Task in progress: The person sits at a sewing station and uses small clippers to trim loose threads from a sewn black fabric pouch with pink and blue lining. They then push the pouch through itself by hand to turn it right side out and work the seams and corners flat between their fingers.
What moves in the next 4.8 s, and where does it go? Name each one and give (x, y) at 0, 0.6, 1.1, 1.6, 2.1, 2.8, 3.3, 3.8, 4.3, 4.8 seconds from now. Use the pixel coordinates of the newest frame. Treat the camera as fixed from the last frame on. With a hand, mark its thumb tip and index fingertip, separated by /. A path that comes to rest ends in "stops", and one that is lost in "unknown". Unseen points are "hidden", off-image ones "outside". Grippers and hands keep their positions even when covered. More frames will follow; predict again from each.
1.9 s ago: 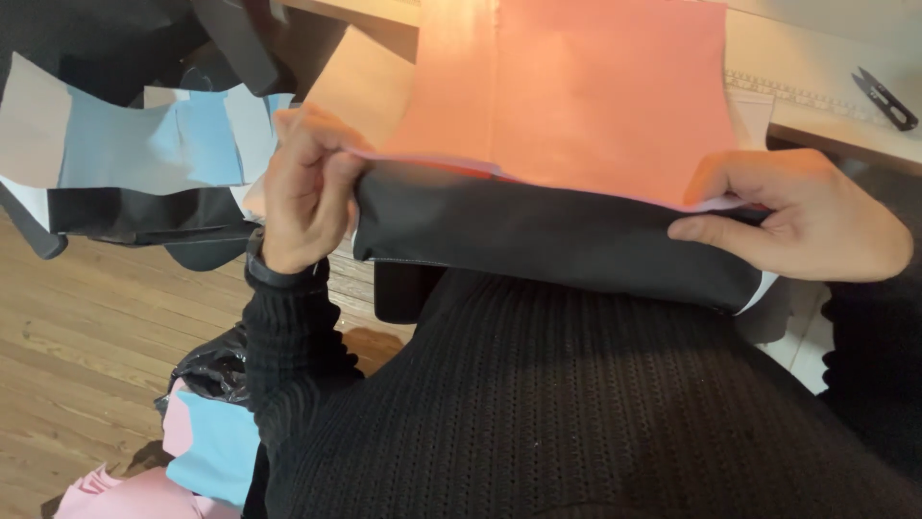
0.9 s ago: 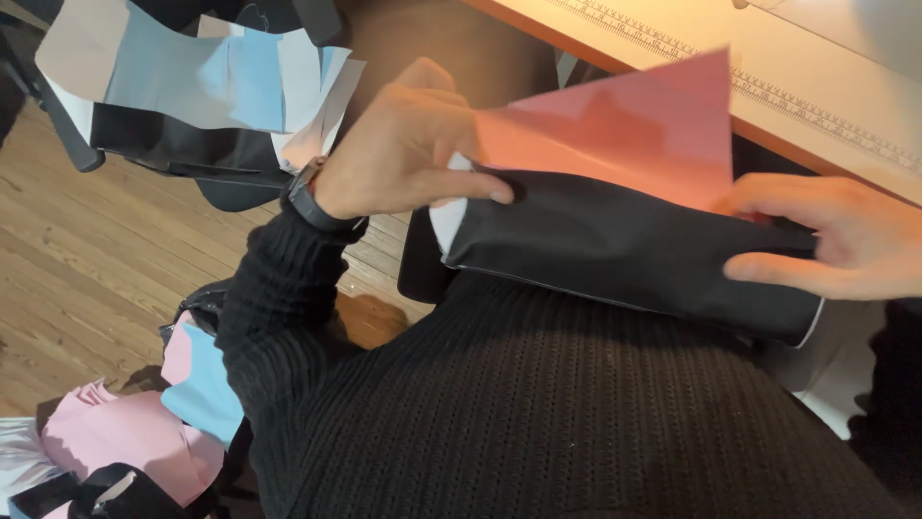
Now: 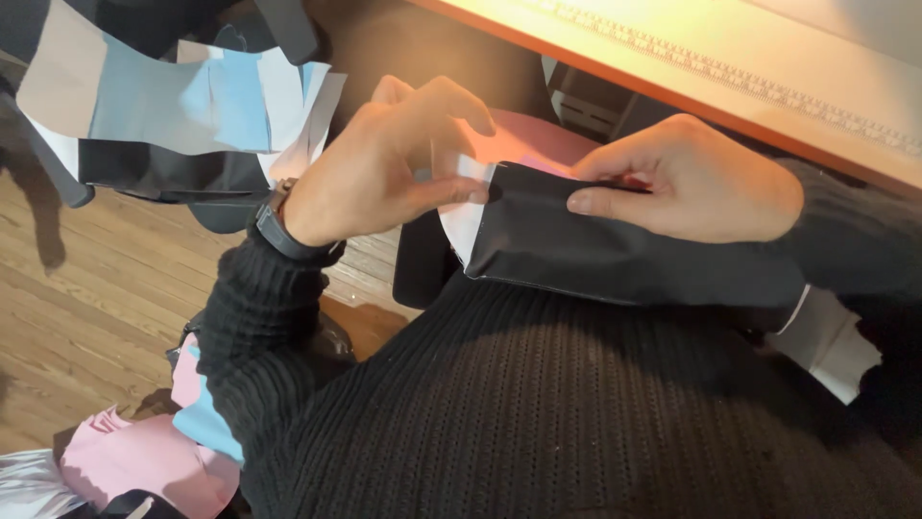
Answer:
black fabric pouch with pink and blue lining: (605, 242) (609, 254) (603, 237) (596, 224) (579, 220) (569, 222) (570, 228) (581, 221) (585, 193) (277, 90)
left hand: (479, 204)/(491, 138) (500, 205)/(510, 167) (470, 189)/(460, 180) (459, 185)/(453, 170) (460, 184)/(456, 170) (462, 185)/(461, 171) (467, 197)/(453, 182) (468, 153)/(465, 151) (506, 67)/(492, 74) outside
right hand: (581, 209)/(566, 191) (555, 200)/(541, 190) (617, 222)/(607, 211) (614, 203)/(619, 189) (613, 207)/(622, 191) (618, 214)/(627, 197) (620, 219)/(627, 203) (623, 207)/(633, 197) (654, 217)/(645, 194) (393, 153)/(397, 142)

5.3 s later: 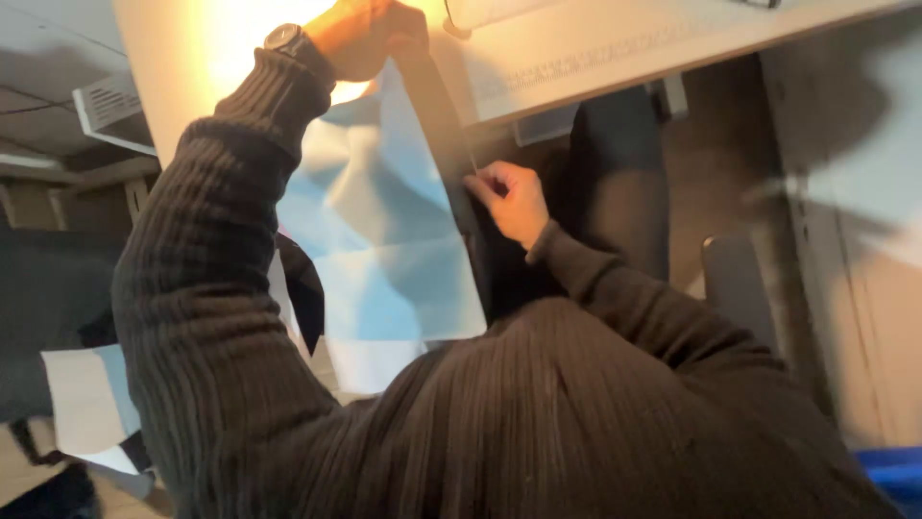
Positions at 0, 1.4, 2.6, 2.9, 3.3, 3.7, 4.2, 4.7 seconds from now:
black fabric pouch with pink and blue lining: (425, 202) (432, 180) (441, 179) (446, 211) (450, 199) (446, 187) stops
left hand: (415, 38)/(421, 39) (435, 47)/(441, 42) unknown
right hand: (469, 179)/(477, 183) (477, 132)/(481, 147) (481, 130)/(477, 148) (477, 140)/(474, 147) (479, 132)/(476, 149) stops

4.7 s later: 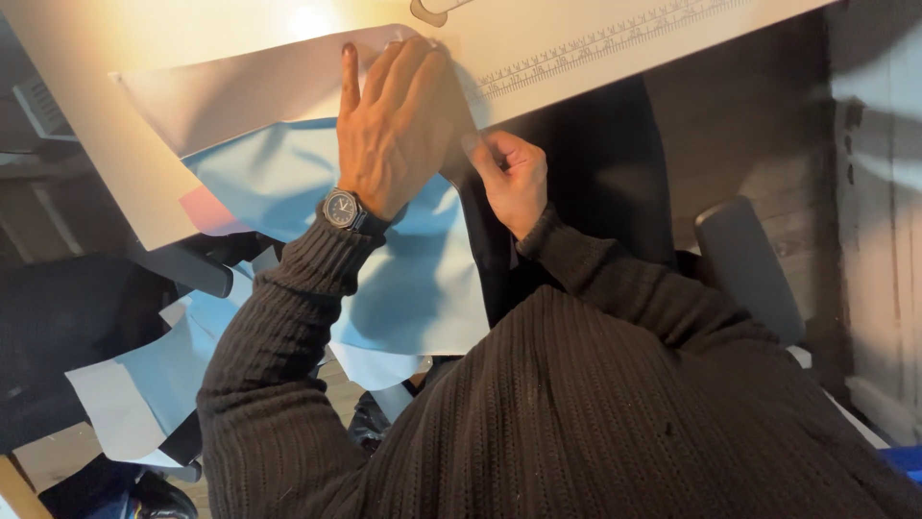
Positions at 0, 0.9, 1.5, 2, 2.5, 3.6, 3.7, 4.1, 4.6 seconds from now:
left hand: (437, 118)/(429, 51) (425, 119)/(415, 56) (415, 113)/(415, 63) (401, 55)/(387, 41) (402, 59)/(392, 36) (414, 50)/(390, 43) (410, 48)/(390, 48) (413, 59)/(398, 49) unknown
right hand: (466, 141)/(466, 155) (464, 150)/(462, 166) (466, 165)/(460, 164) stops

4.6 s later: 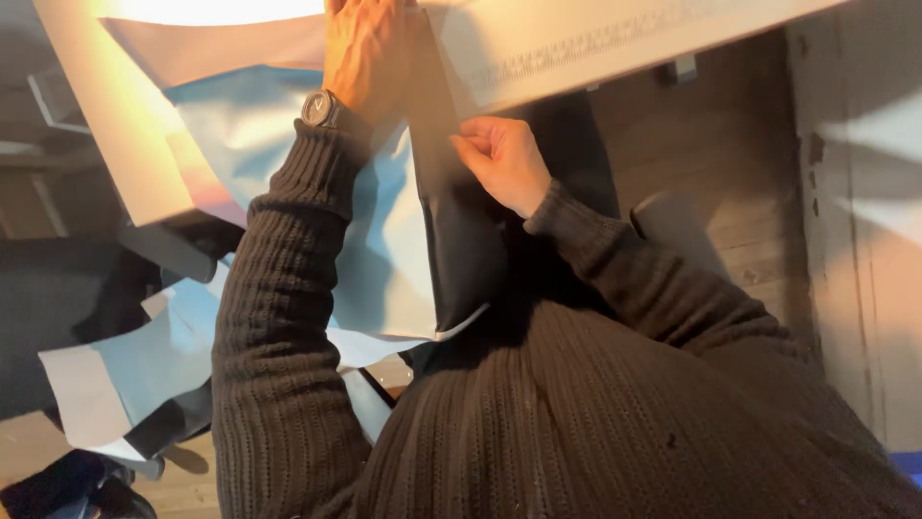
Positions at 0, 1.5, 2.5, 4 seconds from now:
right hand: (456, 138)/(449, 134) (455, 160)/(448, 116) (452, 157)/(449, 117) (471, 54)/(491, 47)

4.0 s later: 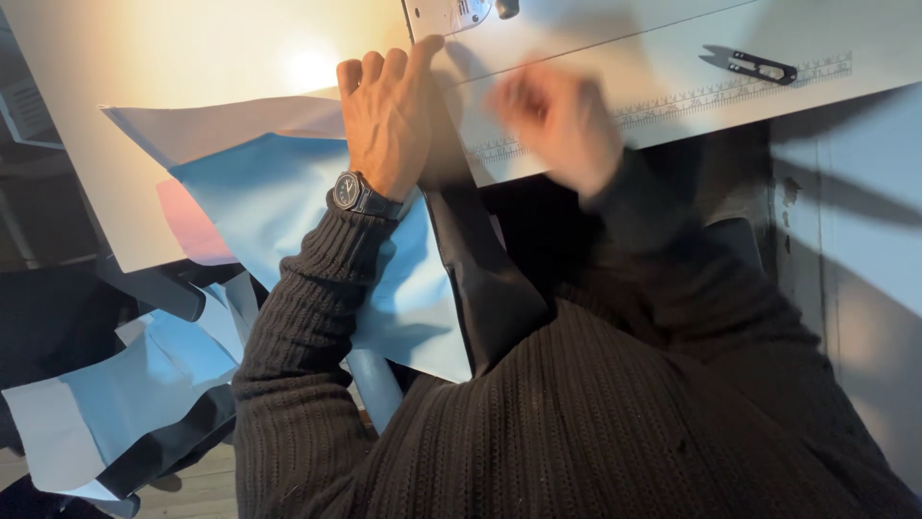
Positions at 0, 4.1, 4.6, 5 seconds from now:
left hand: (418, 78)/(434, 28) (423, 77)/(412, 69) (423, 79)/(412, 70) unknown
right hand: (484, 109)/(502, 102) (471, 210)/(467, 219) (474, 202)/(471, 216) (470, 203)/(467, 209)

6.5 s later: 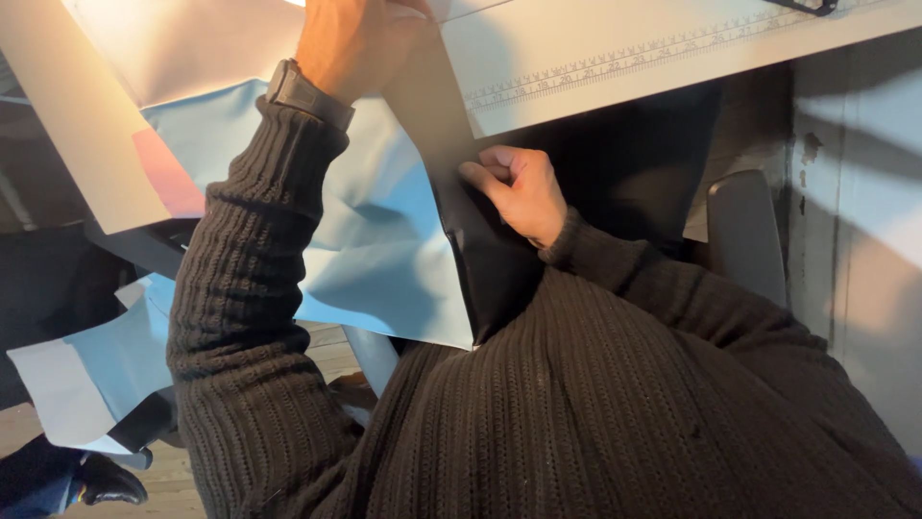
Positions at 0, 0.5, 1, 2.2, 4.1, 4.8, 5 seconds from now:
black fabric pouch with pink and blue lining: (411, 161) (397, 157) (419, 140) (422, 171) (430, 139) stops
left hand: (416, 29)/(422, 23) (419, 12)/(410, 8) outside (442, 38)/(438, 14) (425, 63)/(433, 11) (450, 52)/outside (460, 74)/outside
right hand: (469, 172)/(482, 187) (453, 161)/(456, 124) (473, 167)/(467, 145) (479, 188)/(486, 137) (489, 189)/(481, 187) (483, 194)/(501, 197) (485, 183)/(490, 181)

